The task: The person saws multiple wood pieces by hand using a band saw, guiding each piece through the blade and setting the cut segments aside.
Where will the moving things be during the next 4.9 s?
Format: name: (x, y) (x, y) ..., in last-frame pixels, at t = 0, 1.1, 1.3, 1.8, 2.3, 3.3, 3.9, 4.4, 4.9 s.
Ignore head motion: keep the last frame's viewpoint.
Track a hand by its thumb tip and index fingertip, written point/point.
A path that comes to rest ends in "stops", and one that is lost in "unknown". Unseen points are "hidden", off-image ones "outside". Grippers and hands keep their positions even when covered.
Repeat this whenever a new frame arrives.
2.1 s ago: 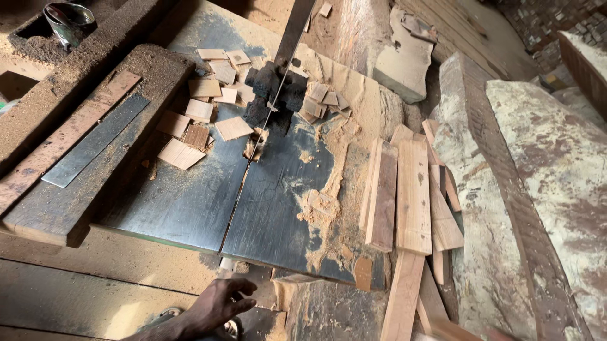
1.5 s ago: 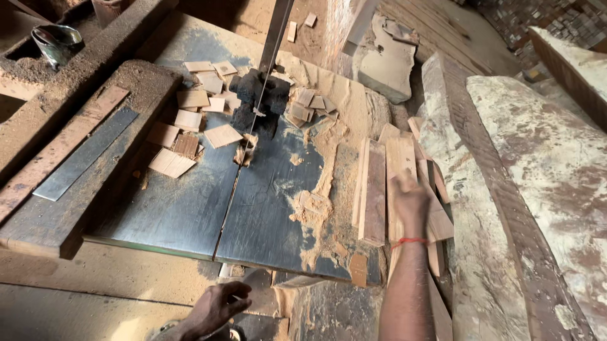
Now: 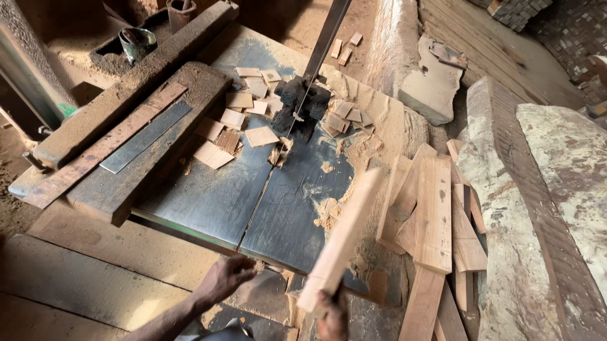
reddish-brown wooden plank with pencil marks: (341, 240) (241, 229) (242, 228) (243, 222) stops
left hand: (254, 272)/(252, 264) (265, 206)/(253, 182) (264, 205)/(253, 180) (263, 200)/(254, 177) stops
right hand: (321, 297)/(326, 269) (228, 259)/(228, 257) (229, 257)/(228, 255) (230, 249)/(229, 248) (232, 246)/(234, 246) (230, 242)/(231, 243) (233, 244)/(235, 246) stops

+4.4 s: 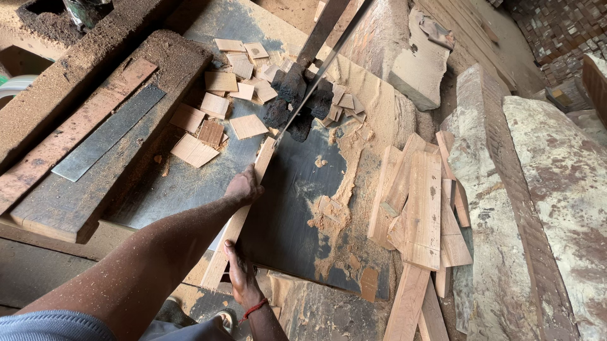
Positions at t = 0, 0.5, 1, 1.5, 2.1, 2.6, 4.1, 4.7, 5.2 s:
reddish-brown wooden plank with pencil marks: (239, 215) (240, 217) (241, 213) (241, 209) (242, 206) (242, 207) (228, 246) (233, 229) (232, 225)
left hand: (260, 188)/(248, 163) (258, 191)/(247, 167) (260, 187)/(250, 166) (262, 183)/(250, 159) (261, 182)/(250, 158) (262, 181)/(250, 156) (254, 217)/(235, 187) (250, 205)/(241, 176) (250, 202)/(242, 172)
right hand: (230, 244)/(231, 241) (231, 248)/(230, 244) (232, 244)/(232, 240) (233, 244)/(236, 243) (234, 240)/(237, 241) (234, 241)/(232, 237) (221, 272)/(205, 281) (223, 259)/(223, 250) (224, 252)/(224, 247)

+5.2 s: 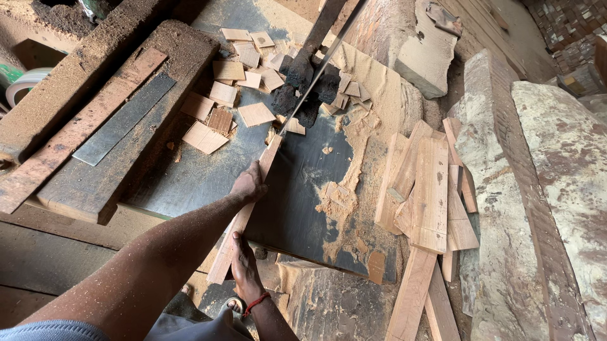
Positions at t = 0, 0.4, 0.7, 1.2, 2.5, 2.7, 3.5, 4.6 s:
right hand: (238, 235)/(238, 232) (238, 234)/(240, 234) (239, 232)/(239, 232) (239, 232)/(243, 231) (241, 225)/(242, 223) (241, 225)/(243, 222) (240, 226)/(241, 225) (243, 222)/(246, 221)

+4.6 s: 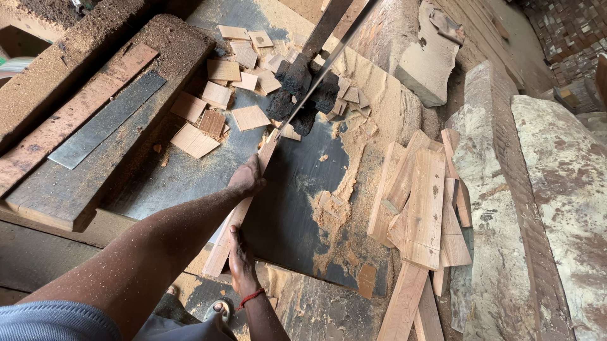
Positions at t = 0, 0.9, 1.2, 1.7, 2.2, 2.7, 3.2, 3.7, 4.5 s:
reddish-brown wooden plank with pencil marks: (241, 204) (243, 200) (243, 199) (243, 197) (243, 195) (239, 203) (243, 195) (217, 219) (204, 221)
left hand: (261, 182)/(252, 154) (261, 177)/(254, 155) (261, 176)/(253, 148) (261, 174)/(254, 148) (261, 173)/(254, 150) (258, 180)/(252, 158) (258, 173)/(252, 152) (235, 187)/(225, 160) (220, 212)/(205, 181)
right hand: (234, 229)/(238, 226) (235, 227)/(238, 225) (235, 227)/(237, 227) (236, 227)/(236, 225) (235, 225)/(233, 226) (232, 236)/(231, 241) (235, 226)/(235, 227) (207, 281)/(214, 268) (168, 297)/(187, 292)

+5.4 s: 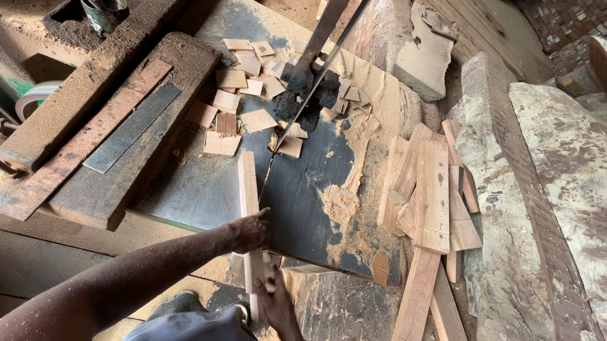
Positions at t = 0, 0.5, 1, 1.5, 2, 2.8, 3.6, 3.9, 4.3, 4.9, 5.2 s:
reddish-brown wooden plank with pencil marks: (251, 227) (241, 228) (246, 217) (249, 212) (250, 210) stops
left hand: (252, 247)/(262, 246) (271, 199)/(247, 171) (262, 192)/(256, 163) (264, 189)/(257, 159) stops
right hand: (261, 277)/(278, 267) (227, 261)/(225, 255) (236, 244)/(233, 244) (240, 237)/(232, 242) (241, 237)/(236, 240) (242, 232)/(237, 237) stops

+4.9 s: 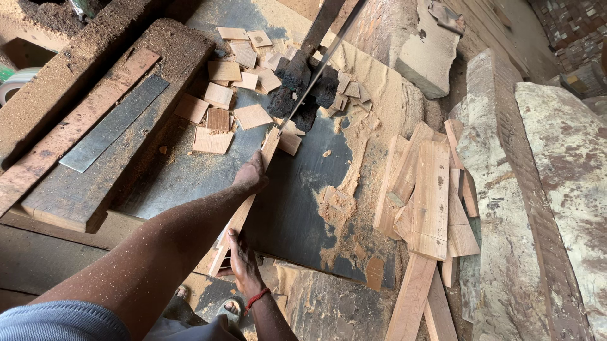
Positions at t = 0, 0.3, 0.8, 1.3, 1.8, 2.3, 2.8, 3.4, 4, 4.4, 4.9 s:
reddish-brown wooden plank with pencil marks: (245, 203) (245, 205) (246, 202) (247, 200) (246, 198) (247, 195) (249, 195) (248, 193) (241, 218) (233, 243) (229, 234)
left hand: (263, 180)/(254, 149) (260, 182)/(253, 152) (263, 180)/(254, 149) (262, 177)/(254, 148) (264, 175)/(255, 146) (265, 174)/(256, 143) (267, 173)/(257, 144) (266, 170)/(258, 142) (261, 190)/(250, 159) (232, 222)/(238, 234) (252, 223)/(231, 193)
right hand: (234, 231)/(235, 231) (233, 233)/(232, 233) (234, 230)/(235, 229) (236, 230)/(237, 229) (237, 227)/(238, 228) (237, 226)/(241, 226) (238, 222)/(239, 226) (238, 220)/(235, 222) (232, 252)/(231, 252) (249, 277)/(209, 285) (210, 270)/(205, 276)

